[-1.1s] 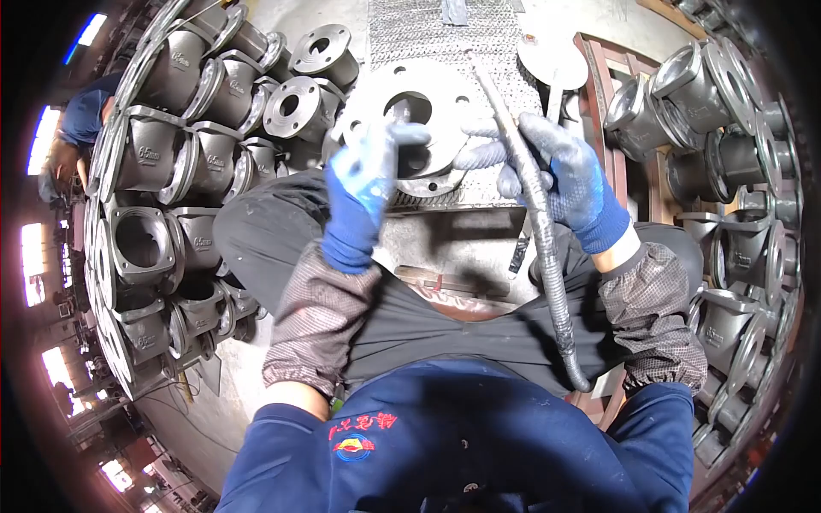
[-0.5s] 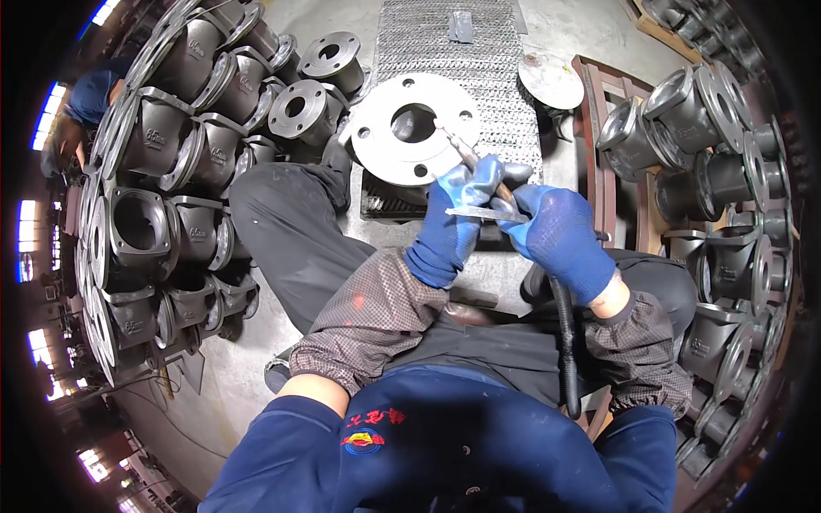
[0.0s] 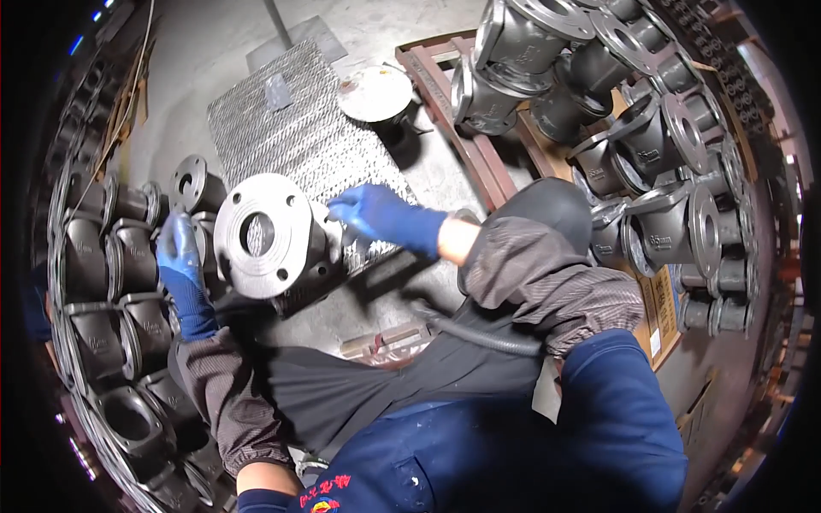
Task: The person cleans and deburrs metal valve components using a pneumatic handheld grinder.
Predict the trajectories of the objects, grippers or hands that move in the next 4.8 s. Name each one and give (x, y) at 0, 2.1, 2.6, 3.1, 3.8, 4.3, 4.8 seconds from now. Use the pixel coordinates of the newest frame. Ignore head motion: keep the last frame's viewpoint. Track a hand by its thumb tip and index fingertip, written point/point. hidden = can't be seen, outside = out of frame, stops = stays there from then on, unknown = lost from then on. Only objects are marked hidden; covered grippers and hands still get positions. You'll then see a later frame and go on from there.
gray flanged metal valve body: (205, 241) (205, 241) (205, 241) (206, 250) (226, 288) (222, 281) (185, 248)
long thin metal scraper blade: (336, 215) hidden hidden (337, 193) (241, 255) (239, 246) (219, 223)
left hand: (181, 219)/(184, 209) (443, 225)/(430, 235) (237, 235)/(234, 227) (223, 250)/(194, 235) (195, 277)/(203, 287) (182, 258)/(195, 268) (138, 222)/(152, 236)
right hand: (330, 211)/(329, 212) (553, 59)/(530, 50) (361, 182)/(368, 180) (343, 196)/(333, 186) (243, 270)/(247, 268) (234, 259)/(230, 261) (202, 218)/(202, 225)

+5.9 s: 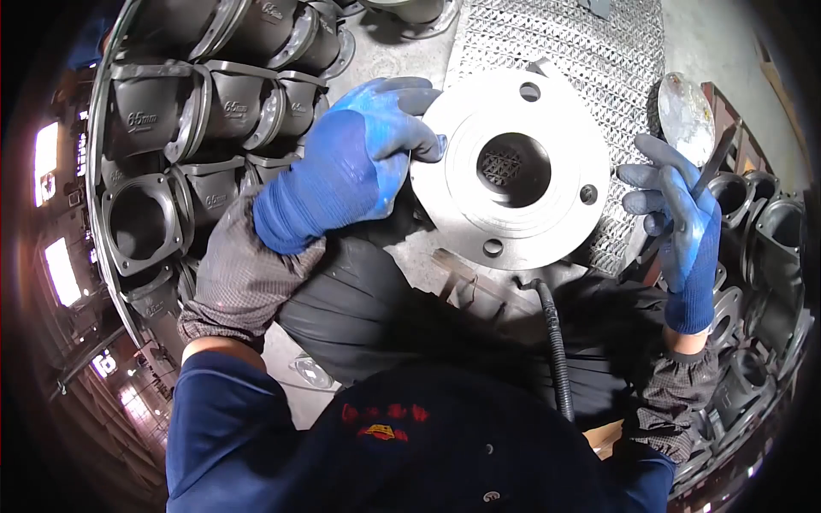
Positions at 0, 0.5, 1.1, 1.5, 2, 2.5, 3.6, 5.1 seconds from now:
gray flanged metal valve body: (508, 169) (520, 158) (519, 157) (605, 220) (538, 241) (488, 208) (486, 157) (468, 164)
long thin metal scraper blade: (693, 199) (697, 242) (678, 206) (688, 229) (665, 258) (595, 218) (572, 211) (540, 285)
left hand: (402, 142)/(429, 140) (393, 55)/(409, 39) (494, 70)/(483, 77) (640, 189)/(620, 154) (547, 193)/(563, 149) (416, 98)/(403, 71) (399, 155)/(399, 110) (397, 137)/(412, 117)
right hand: (674, 167)/(648, 146) (705, 201)/(687, 171) (681, 166)/(650, 151) (687, 190)/(681, 169) (661, 232)/(649, 200) (581, 166)/(546, 166) (566, 173)/(552, 155) (493, 280)/(514, 273)

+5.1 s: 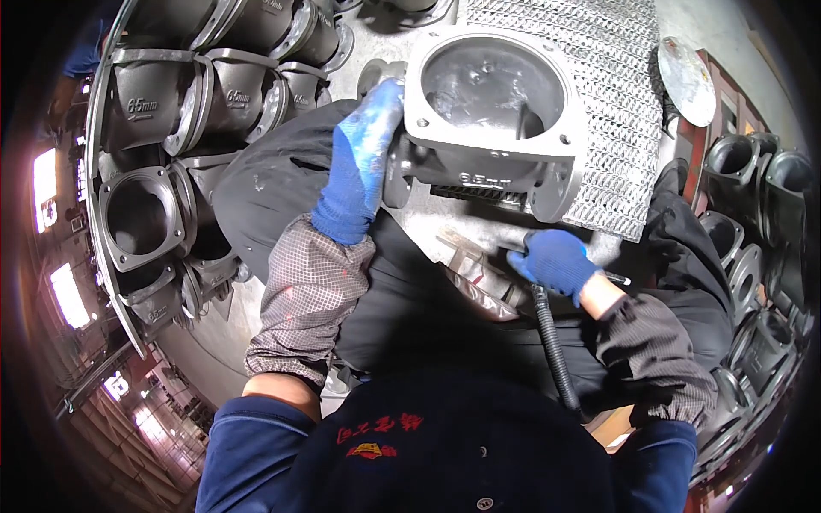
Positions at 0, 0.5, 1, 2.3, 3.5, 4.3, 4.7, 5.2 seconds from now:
gray flanged metal valve body: (485, 126) (559, 161) (557, 151) (597, 98) (585, 147) (588, 156) (594, 160) (594, 171)
pneumatic pencil grinder with black hose: (536, 285) (556, 300) (614, 379) (625, 261) (523, 243) (527, 278) (566, 356) (662, 167)
long thin metal scraper blade: (562, 262) (567, 282) (655, 313) (621, 233) (528, 234) (523, 258) (578, 276) (666, 154)
left hand: (407, 107)/(420, 88) (499, 102)/(502, 83) (463, 63)/(505, 81) outside/(465, 20) (487, 96)/(496, 82) (489, 116)/(490, 90) (493, 120)/(493, 91) (493, 108)/(502, 88)
right hand: (515, 260)/(534, 253) (533, 286)/(538, 283) (616, 325)/(614, 241) (613, 196)/(590, 172) (511, 201)/(496, 176) (523, 216)/(485, 201) (547, 272)/(516, 248) (650, 132)/(645, 123)

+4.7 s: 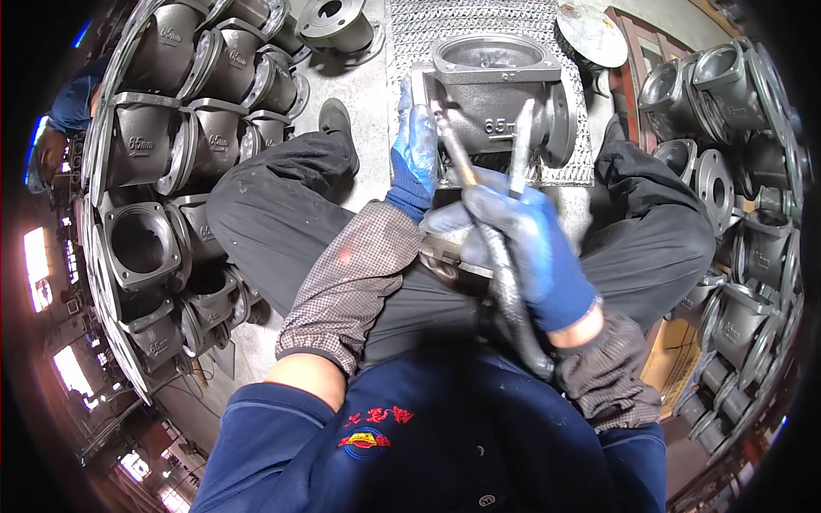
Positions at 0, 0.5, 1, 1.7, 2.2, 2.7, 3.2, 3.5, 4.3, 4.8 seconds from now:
gray flanged metal valve body: (494, 100) (497, 107) (485, 78) (483, 76) (473, 77) (476, 86) (480, 83) (484, 70) (483, 77) (496, 55)
pneumatic pencil grinder with black hose: (472, 186) (569, 102) (583, 119) (501, 79) (502, 89) (497, 86) (502, 79) (499, 85) (496, 94) (527, 73)
long thin metal scraper blade: (513, 192) (585, 97) (610, 114) (488, 58) (481, 73) (475, 72) (490, 54) (492, 62) (486, 71) (525, 50)
left hand: (424, 114)/(421, 94) (414, 98)/(422, 85) (413, 109)/(420, 83) (413, 122)/(410, 93) (420, 112)/(412, 86) (414, 119)/(404, 97) (415, 126)/(422, 108) (416, 115)/(413, 95) (413, 122)/(418, 107) (424, 105)/(413, 86)
right hand: (479, 191)/(453, 189) (561, 82)/(559, 80) (581, 106)/(576, 97) (496, 81)/(502, 82) (486, 78)/(491, 78) (492, 81)/(497, 82) (499, 71)/(501, 72) (490, 77)/(497, 77) (500, 85)/(502, 83) (558, 61)/(540, 54)

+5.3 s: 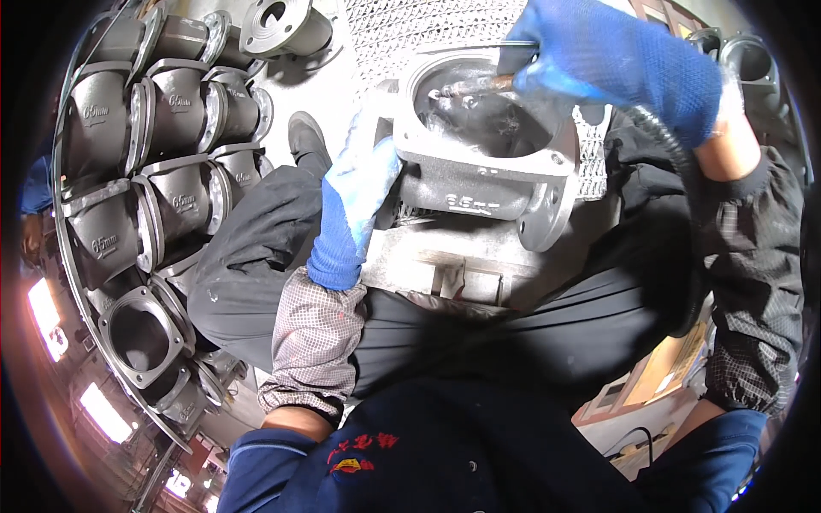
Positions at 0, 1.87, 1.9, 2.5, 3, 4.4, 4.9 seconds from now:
pneumatic pencil grinder with black hose: (520, 83) (361, 194) (361, 194) (341, 201) stops
long thin metal scraper blade: (520, 45) (647, 96) (646, 96) (614, 66) (553, 76) (554, 90) (554, 91)
left hand: (392, 161)/(395, 135) (374, 156)/(371, 106) (373, 157)/(371, 106) (353, 180)/(352, 152) (363, 166)/(356, 140) (373, 170)/(358, 141) (368, 180)/(355, 151)
right hand: (526, 66)/(512, 63) (649, 93)/(638, 79) (648, 93)/(639, 77) (598, 72)/(565, 43) (512, 103)/(495, 101) (497, 97)/(496, 98) (501, 100)/(498, 96)

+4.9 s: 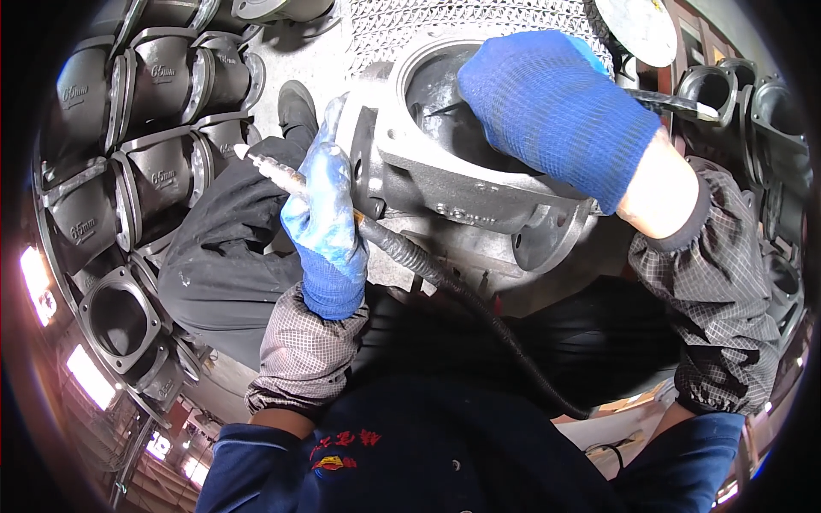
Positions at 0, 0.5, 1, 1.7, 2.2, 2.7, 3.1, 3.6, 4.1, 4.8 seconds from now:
gray flanged metal valve body: (467, 154) (468, 153) (468, 149) (481, 141) (469, 120) (471, 80) (463, 87) (402, 131) (399, 67) (414, 74)
pneumatic pencil grinder with black hose: (316, 196) (318, 196) (316, 193) (341, 193) (505, 249) (608, 113) (582, 110) (564, 100) (605, 81) (532, 161)
long thin metal scraper blade: (571, 95) (574, 96) (573, 92) (479, 274) (557, 278) (635, 124) (610, 89) (592, 93) (644, 98) (573, 183)
left hand: (347, 174)/(333, 143) (343, 179)/(330, 142) (353, 168)/(332, 140) (364, 183)/(354, 137) (366, 93)/(364, 62) (366, 28)/(393, 26) (341, 35)/(376, 31) (252, 59)/(301, 41) (284, 8)/(324, 1) outside
right hand: (507, 96)/(505, 92) (511, 99)/(514, 96) (499, 89)/(504, 82) (448, 284)/(454, 244) (479, 254)/(481, 201) (608, 96)/(596, 87) (577, 65)/(561, 60) (566, 38)/(520, 49) (600, 76)/(583, 54) (532, 174)/(514, 143)

